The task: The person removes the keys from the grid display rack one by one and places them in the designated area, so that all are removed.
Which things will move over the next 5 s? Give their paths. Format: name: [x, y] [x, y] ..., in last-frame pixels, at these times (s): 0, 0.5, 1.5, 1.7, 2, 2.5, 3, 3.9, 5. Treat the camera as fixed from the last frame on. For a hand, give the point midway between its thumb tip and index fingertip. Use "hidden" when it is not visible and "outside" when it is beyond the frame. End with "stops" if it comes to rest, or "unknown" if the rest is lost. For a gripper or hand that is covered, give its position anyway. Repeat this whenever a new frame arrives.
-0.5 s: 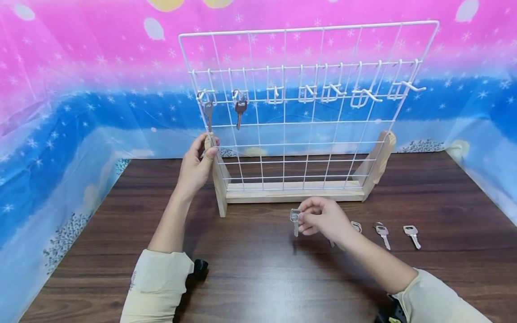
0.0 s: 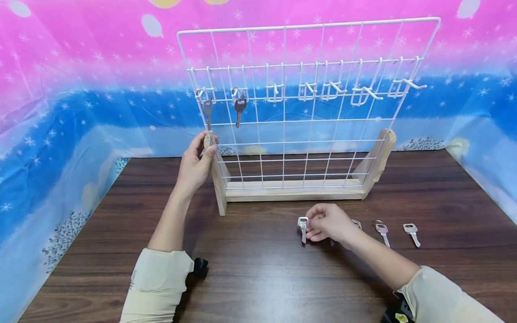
silver key: [239, 109] [239, 109] [239, 109] [239, 109] [239, 109] [239, 109] [239, 109] [239, 115] [250, 139]
right hand: [299, 220] [300, 223] [300, 224] [299, 218] [296, 201] [277, 161] [247, 129] [239, 114] [248, 138]

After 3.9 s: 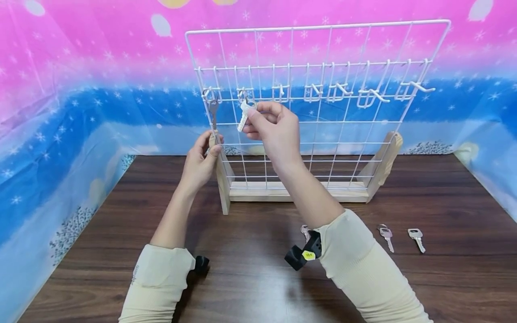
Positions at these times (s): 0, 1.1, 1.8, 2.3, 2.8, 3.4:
silver key: [245, 115] [255, 139] [282, 199] [286, 216] [286, 229] [285, 234]
right hand: [244, 114] [253, 138] [278, 193] [282, 209] [283, 220] [281, 226]

